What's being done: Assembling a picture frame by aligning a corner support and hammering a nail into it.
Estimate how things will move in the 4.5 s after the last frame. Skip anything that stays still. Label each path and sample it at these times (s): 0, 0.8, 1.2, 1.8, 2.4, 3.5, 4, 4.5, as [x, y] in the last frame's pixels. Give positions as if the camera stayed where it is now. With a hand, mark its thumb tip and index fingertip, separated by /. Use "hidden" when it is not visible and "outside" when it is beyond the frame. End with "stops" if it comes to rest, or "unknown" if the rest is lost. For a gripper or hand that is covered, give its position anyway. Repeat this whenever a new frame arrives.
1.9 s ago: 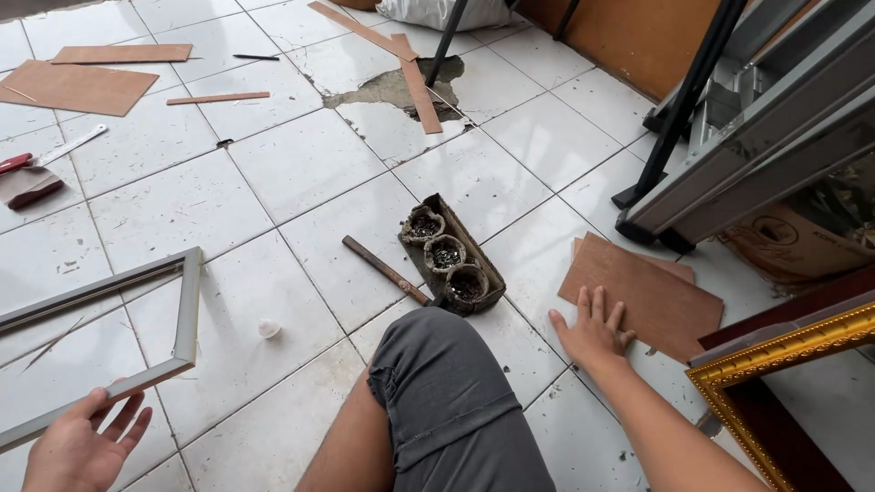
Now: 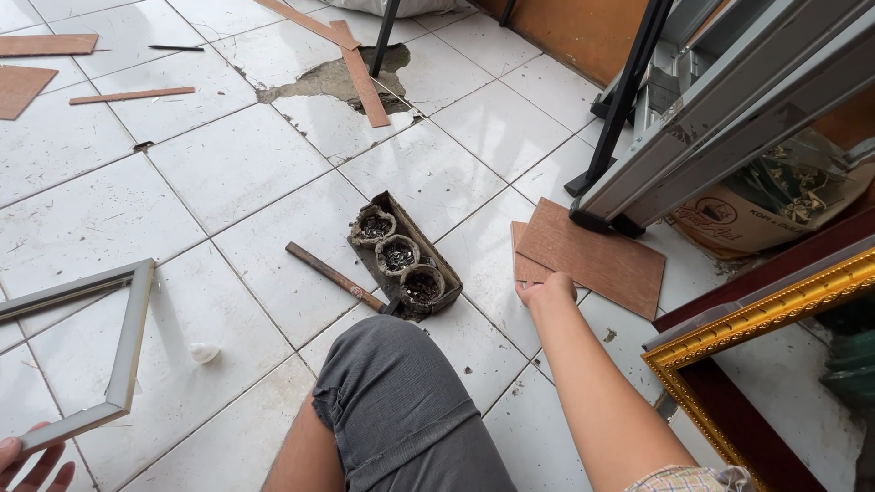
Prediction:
gray picture frame: [55, 358] [40, 354] [3, 366] outside outside outside outside outside
short reddish plywood sheet: [530, 262] [534, 267] [498, 214] [479, 278] stops
small pale wooden board: hidden hidden [539, 355] [500, 335] [434, 243] [71, 458] stops
small white glue bottle: [204, 353] [204, 353] [204, 353] [204, 353] [204, 353] [204, 353] [211, 323] [221, 321]
left hand: [18, 437]/[33, 429] [0, 435]/[20, 425] outside outside outside outside outside outside
right hand: [559, 279]/[550, 273] [519, 285]/[516, 284] [497, 267]/[496, 267] [490, 338]/[535, 302] [465, 240]/[471, 231] [199, 357]/[202, 340] [197, 338]/[197, 326] [231, 326]/[239, 310]

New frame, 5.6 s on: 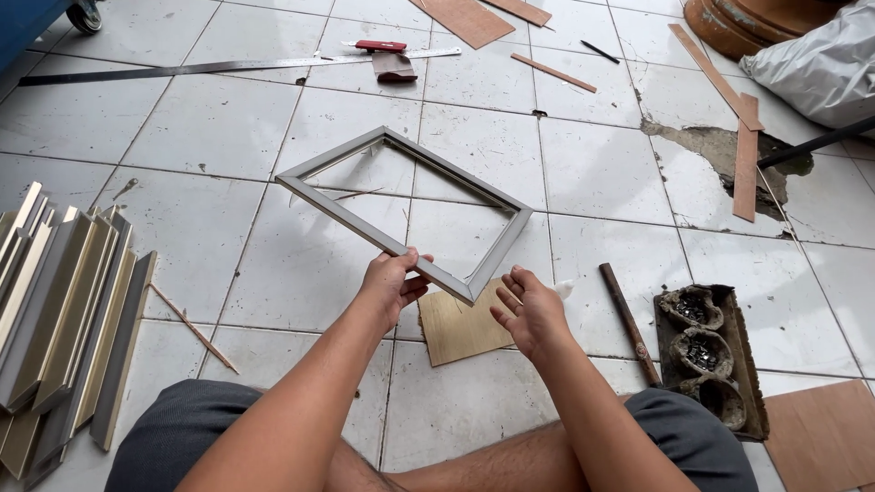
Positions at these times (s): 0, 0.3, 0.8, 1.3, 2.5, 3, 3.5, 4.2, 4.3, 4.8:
gray picture frame: [407, 208] [410, 208] [424, 195] [423, 201] [427, 200] [446, 193] [444, 199] [443, 193] [446, 191] [441, 199]
left hand: [413, 251]/[406, 250] [421, 253]/[410, 251] [456, 321]/[457, 303] [459, 311]/[436, 275] [448, 269]/[453, 275] [486, 283]/[492, 298] [452, 341]/[454, 310] [460, 297]/[440, 272] [428, 275]/[396, 261] [465, 323]/[411, 263]
right hand: [518, 269]/[513, 273] [481, 293]/[471, 299] [494, 272]/[486, 284] [499, 276]/[491, 287] [491, 270]/[486, 280] [511, 259]/[499, 285] [487, 280]/[481, 295] [497, 271]/[487, 284] [499, 270]/[489, 281] [486, 288]/[477, 305]

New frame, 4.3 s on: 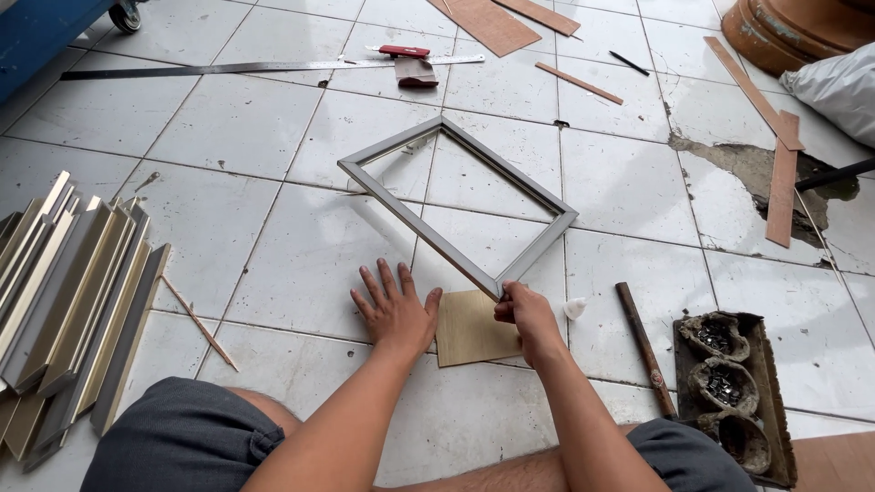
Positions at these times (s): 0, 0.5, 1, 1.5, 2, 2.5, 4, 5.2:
left hand: [434, 287]/[403, 270] [470, 339]/[418, 274] [466, 311]/[456, 301] [491, 321]/[504, 280] [474, 334]/[470, 309] [476, 333]/[469, 310] [477, 379]/[489, 340] [476, 332]/[462, 334]
right hand: [508, 286]/[497, 297] [493, 304]/[483, 321] [511, 281]/[503, 315] [777, 369]/[768, 369] [741, 381]/[742, 382] [699, 342]/[698, 341] [508, 278]/[506, 271] [330, 204]/[340, 217]

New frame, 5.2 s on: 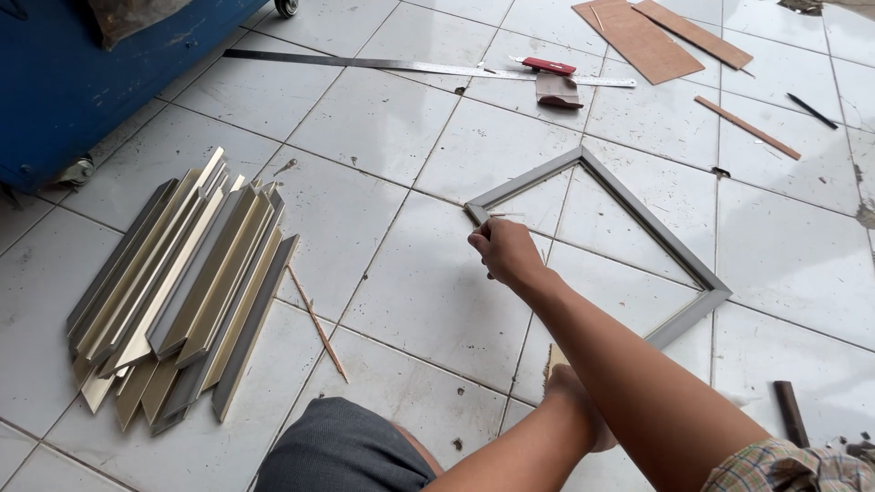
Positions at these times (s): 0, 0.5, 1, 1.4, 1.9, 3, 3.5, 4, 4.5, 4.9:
wooden-handled hammer: [790, 413] [790, 413] [790, 413] [790, 413] [790, 413] [790, 413] [790, 413] [790, 413] [790, 413] [788, 433]
tiny metal nail: hidden hidden [584, 388] [617, 340] [597, 341] [600, 342] [600, 345] [597, 345] [594, 347] [586, 346]
left hand: [614, 415]/[591, 409] [584, 442]/[600, 388] [583, 412]/[597, 368] [580, 414]/[589, 362] [578, 416]/[587, 361] [573, 419]/[585, 362] [572, 420]/[585, 363] [573, 420]/[585, 362] [571, 422]/[585, 363] [577, 423]/[592, 365]
right hand: [470, 235]/[475, 248] outside/[648, 489] [602, 402]/[597, 395] [633, 350]/[629, 331] [610, 353]/[602, 343] [614, 346]/[612, 344] [618, 350]/[613, 346] [611, 353]/[607, 349] [607, 354]/[604, 349] [769, 313]/[753, 318]

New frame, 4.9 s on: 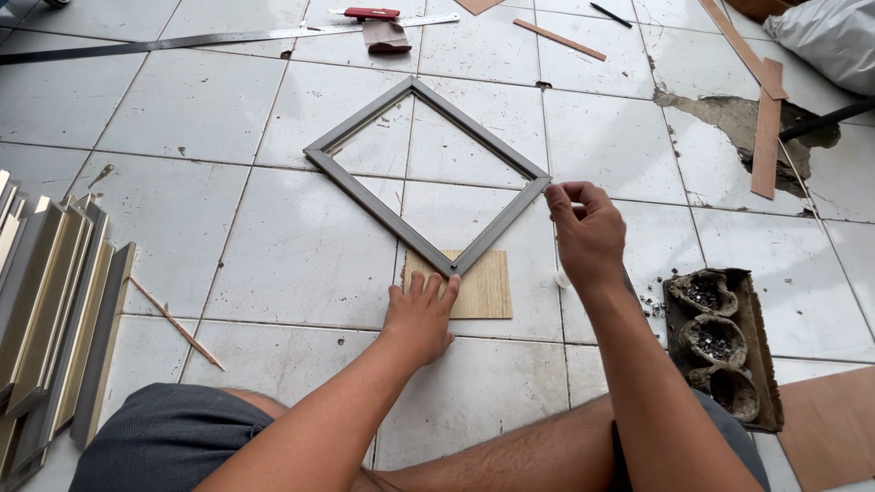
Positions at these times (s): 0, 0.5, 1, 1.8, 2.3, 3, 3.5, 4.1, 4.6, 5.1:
wooden-handled hammer: [635, 312] [631, 311] [672, 281] [465, 256] [481, 277] [466, 270] [466, 271] [476, 270] [466, 276] [508, 320]
left hand: [446, 335]/[451, 281] [448, 329]/[454, 276] [457, 325]/[456, 271] [483, 243]/[489, 234] [440, 309]/[442, 278] [433, 318]/[441, 285] stops
right hand: [553, 186]/[550, 196] [626, 301]/[641, 293] [666, 266]/[670, 267] [472, 265]/[486, 240] [481, 290]/[481, 273] [477, 291]/[462, 249] [475, 293]/[464, 249] [479, 287]/[479, 243] [473, 295]/[463, 254] [489, 308]/[516, 280]

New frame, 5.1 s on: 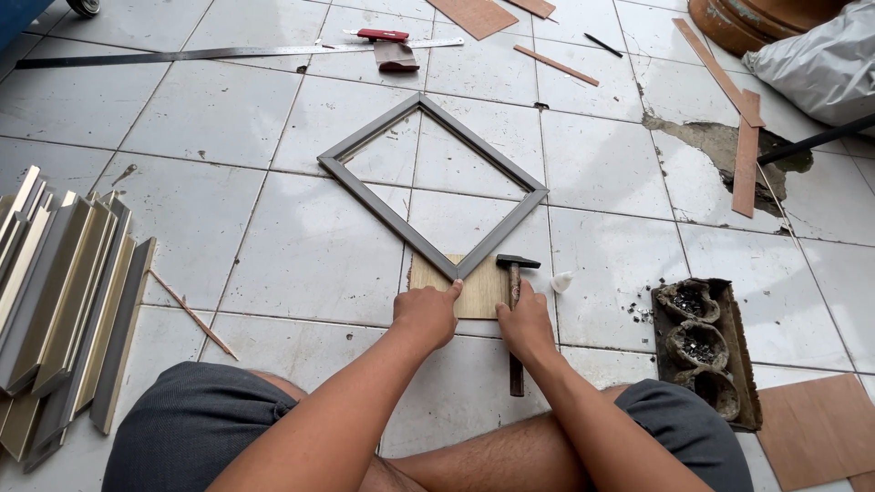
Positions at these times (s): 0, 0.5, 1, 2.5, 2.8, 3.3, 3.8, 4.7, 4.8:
wooden-handled hammer: [515, 317] [497, 308] [507, 296] stops
tiny metal nail: hidden hidden hidden [505, 200] [470, 216] [458, 221] [462, 220] stops
left hand: [448, 315]/[455, 287] [445, 316]/[451, 279] [441, 312]/[446, 271] [449, 312]/[452, 270] [453, 293]/[447, 261] [448, 229]/[458, 217] [461, 220]/[463, 200] stops
right hand: [498, 307]/[522, 282] [480, 300]/[514, 257] [571, 259]/[572, 249] [506, 196]/[508, 204] [466, 223]/[467, 215] [459, 229]/[460, 205] [468, 219]/[460, 207] stops

